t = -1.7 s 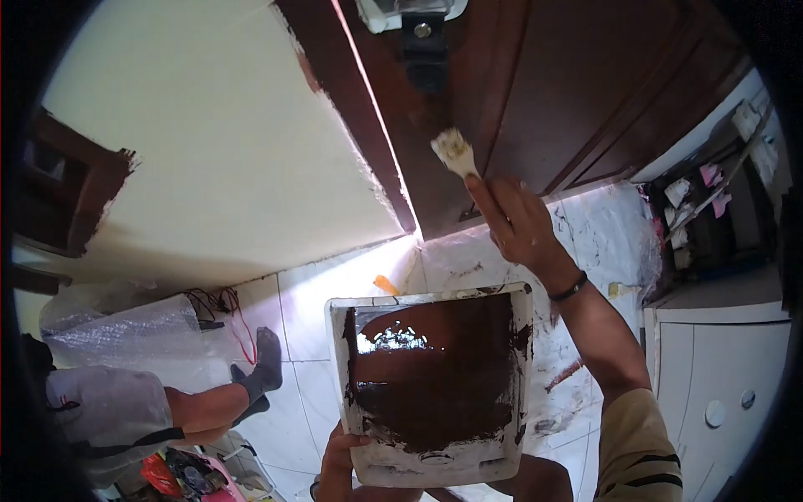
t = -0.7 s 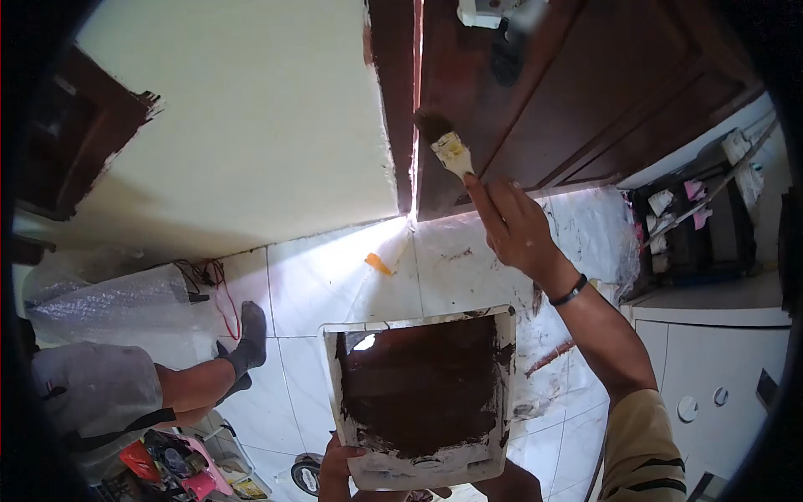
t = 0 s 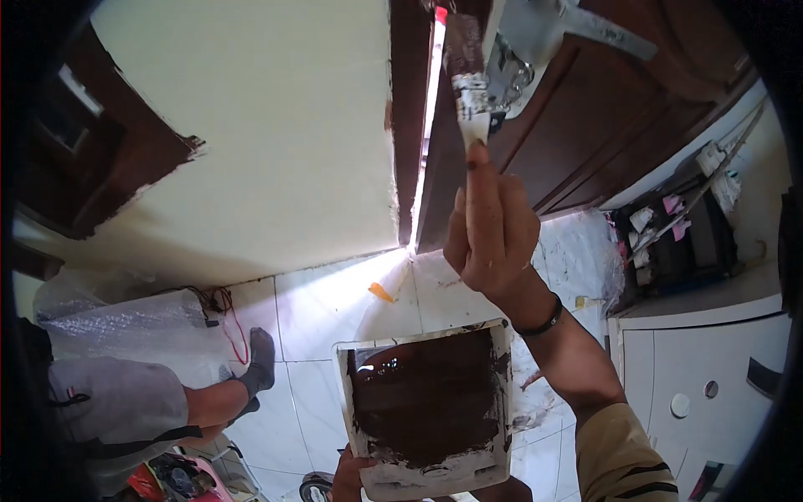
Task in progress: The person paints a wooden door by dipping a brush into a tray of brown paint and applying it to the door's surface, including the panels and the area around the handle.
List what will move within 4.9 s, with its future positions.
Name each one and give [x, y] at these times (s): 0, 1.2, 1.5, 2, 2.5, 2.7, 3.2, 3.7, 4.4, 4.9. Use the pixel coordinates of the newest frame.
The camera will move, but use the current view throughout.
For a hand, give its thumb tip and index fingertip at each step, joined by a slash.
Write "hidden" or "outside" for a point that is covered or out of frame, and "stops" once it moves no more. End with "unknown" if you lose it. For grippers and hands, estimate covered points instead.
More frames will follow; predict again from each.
paintbrush with red-tipped handle: [473, 120] [489, 9] [498, 226] [533, 371] [534, 365] [544, 350] [541, 258] [511, 224] [557, 186] [519, 208]
white paint tray: [427, 409] [391, 430] [386, 425] [459, 376] [478, 363] [473, 356] [456, 342] [440, 351] [445, 362] [456, 355]
left hand: [369, 461]/[368, 434] [322, 483]/[324, 452] [324, 478]/[327, 446] [394, 430]/[399, 398] [420, 413]/[424, 386] [415, 403]/[423, 377] [395, 377]/[401, 354] [380, 385]/[388, 363] [386, 403]/[394, 376] [394, 396]/[401, 372]
right hand: [474, 189]/[484, 152] [482, 127]/[502, 48] [507, 301]/[514, 260] [547, 393]/[554, 380] [545, 381]/[550, 369] [568, 354]/[559, 352] [559, 258]/[552, 262] [528, 211]/[521, 226] [569, 182]/[557, 197] [536, 190]/[534, 205]

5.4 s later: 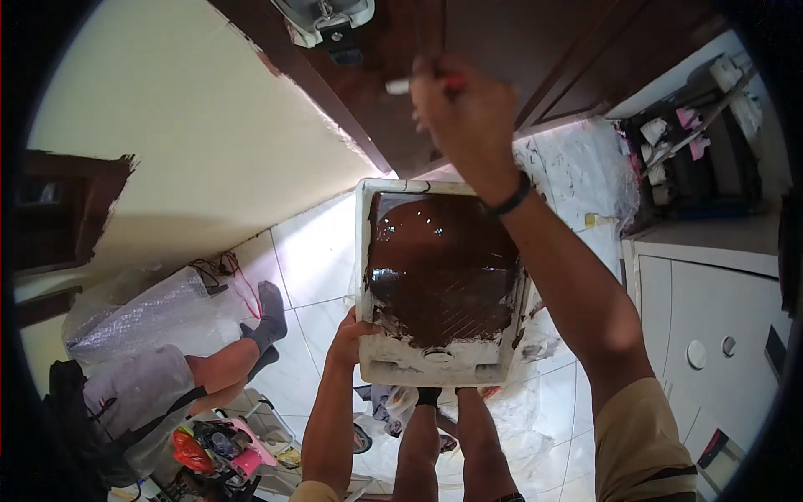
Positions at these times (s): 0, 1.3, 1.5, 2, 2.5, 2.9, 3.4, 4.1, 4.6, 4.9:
paintbrush with red-tipped handle: [404, 87] [482, 210] [441, 264] [467, 263] [413, 120] [394, 118] [404, 144] [405, 128] [406, 158] [406, 154]
white paint tray: [442, 282] [433, 282] [434, 280] [427, 278] [413, 289] [411, 293] [412, 291] [418, 292] stops
left hand: [375, 329]/[384, 301] [374, 331]/[379, 306] [374, 327]/[381, 301] [367, 327]/[375, 299] [360, 334]/[367, 309] [356, 339]/[364, 314] [357, 337]/[364, 312] [362, 337]/[369, 314] stops
right hand: [421, 73]/[432, 92] [510, 223]/[507, 217] [454, 282]/[456, 263] [494, 264]/[488, 258] [419, 110]/[429, 121] [404, 103]/[414, 118] [416, 126]/[418, 146] [426, 112]/[424, 135] [415, 147]/[419, 161] [411, 142]/[416, 155]

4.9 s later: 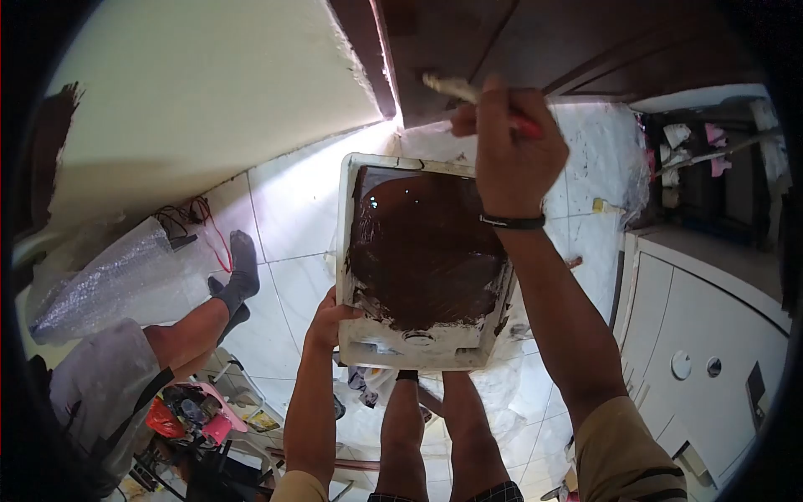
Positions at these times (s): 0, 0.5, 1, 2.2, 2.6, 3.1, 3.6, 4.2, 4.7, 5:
paintbrush with red-tipped handle: [462, 90] [524, 218] [458, 248] [499, 139] [525, 115] [530, 99] [520, 97] [458, 100] [459, 81] [452, 99]
white paint tray: [427, 261] [426, 257] [429, 262] [413, 241] [412, 257] [415, 257] [417, 261] stops
left hand: [356, 313]/[366, 283] [356, 311]/[364, 280] [352, 320]/[362, 284] [349, 282]/[359, 254] [354, 300]/[362, 275] [354, 303]/[363, 275] stops
right hand: [476, 75]/[473, 95] [561, 243]/[558, 232] [467, 281]/[460, 263] [530, 150]/[516, 143] [549, 126]/[537, 122] [558, 113]/[538, 106] [549, 105]/[530, 101] [477, 96]/[470, 99] [478, 82]/[469, 84] [467, 95]/[463, 101]

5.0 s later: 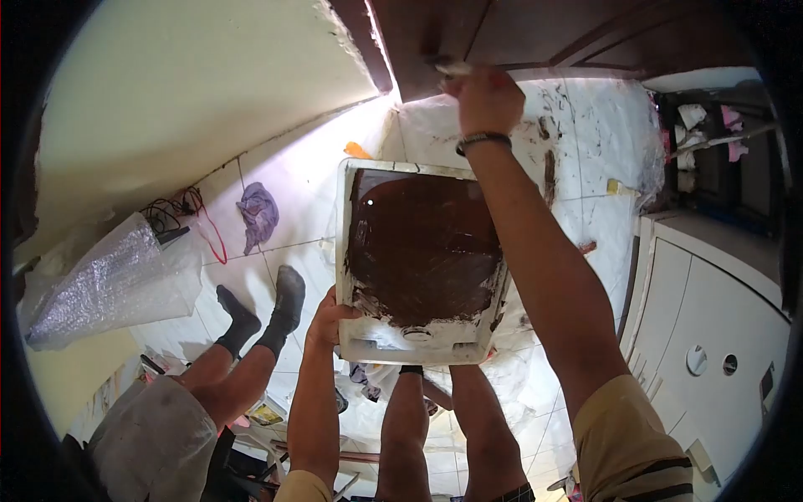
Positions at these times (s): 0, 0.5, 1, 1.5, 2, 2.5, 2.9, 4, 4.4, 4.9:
paintbrush with red-tipped handle: [458, 70] [449, 35] [463, 51] [455, 77] [461, 41] [617, 1] [665, 40] [458, 257] [461, 231] [455, 204]
white paint tray: [423, 261] [419, 259] [416, 259] [419, 258] [423, 259] [434, 261] [434, 263] [425, 250] [425, 234] [419, 237]
left hand: [355, 314]/[364, 281] [352, 315]/[362, 282] [349, 317]/[360, 280] [349, 315]/[357, 278] [350, 315]/[360, 280] [352, 316]/[363, 282] [354, 317]/[366, 283] [355, 295]/[368, 267] [361, 266]/[375, 246] [354, 268]/[368, 247]
right hand: [477, 66]/[472, 73] [473, 29]/[458, 35] [500, 55]/[475, 59] [482, 72]/[465, 75] [487, 37]/[475, 43] [649, 15]/[608, 2] outside [480, 274]/[476, 262] [475, 239]/[474, 233] [485, 209]/[473, 206]

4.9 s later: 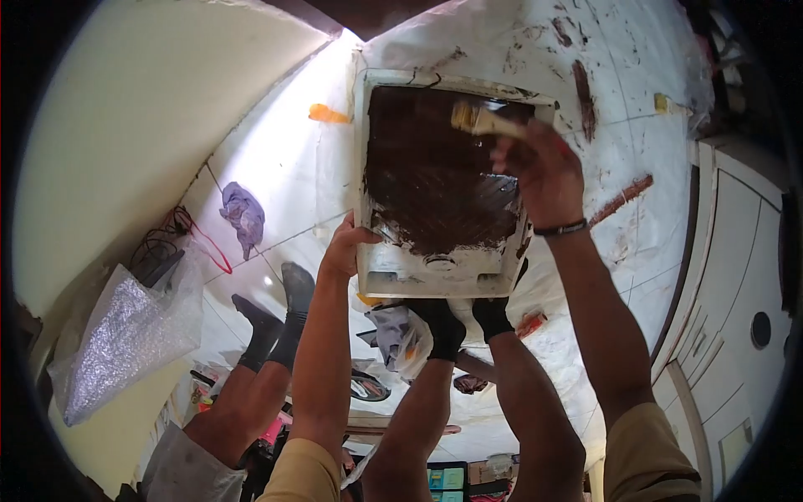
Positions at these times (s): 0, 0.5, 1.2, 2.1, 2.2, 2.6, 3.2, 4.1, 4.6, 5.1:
paintbrush with red-tipped handle: [494, 124] [471, 81] [436, 28] [452, 10] outside [445, 9] outside outside [409, 20] [406, 37]
white paint tray: [447, 183] [418, 202] [432, 197] [442, 202] [443, 203] [442, 201] [436, 194] [434, 204] stops
left hand: [374, 239]/[385, 209] [357, 262]/[366, 232] [363, 258]/[373, 224] [371, 263]/[382, 230] [371, 262]/[382, 230] [371, 262]/[383, 227] [365, 258]/[377, 223] [368, 265]/[378, 229] stops
right hand: [538, 123]/[519, 124] outside [453, 22]/[445, 26] [479, 3]/[468, 9] outside [461, 4]/[451, 12] outside outside [419, 21]/[421, 22] [416, 28]/[418, 31]

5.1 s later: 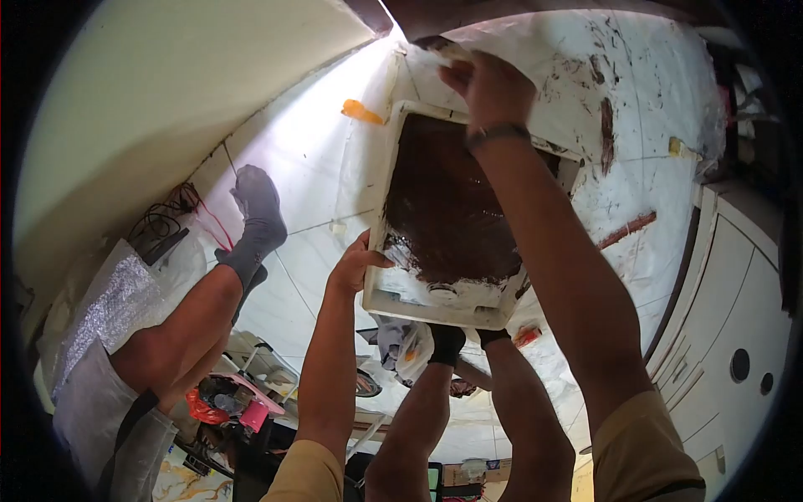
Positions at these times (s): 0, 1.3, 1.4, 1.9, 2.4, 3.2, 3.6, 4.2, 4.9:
paintbrush with red-tipped handle: [454, 53] [506, 26] [482, 62] [481, 43] [501, 38] [471, 23] [520, 28] outside outside
white paint tray: [455, 217] [458, 224] [458, 223] [452, 233] [453, 225] [469, 224] [467, 247] [453, 262] [447, 283]
left hand: [386, 265]/[398, 231] [385, 274]/[396, 240] [386, 274]/[397, 239] [383, 284]/[394, 251] [382, 278]/[392, 244] [394, 269]/[407, 237] [388, 293]/[398, 259] [378, 323]/[390, 280] [354, 360]/[370, 310]
right hand: [466, 47]/[466, 48] [544, 37]/[523, 25] [508, 59]/[497, 56] [510, 55]/[497, 49] [529, 43]/[513, 43] [496, 9]/[489, 10] [530, 40]/[524, 39] outside outside

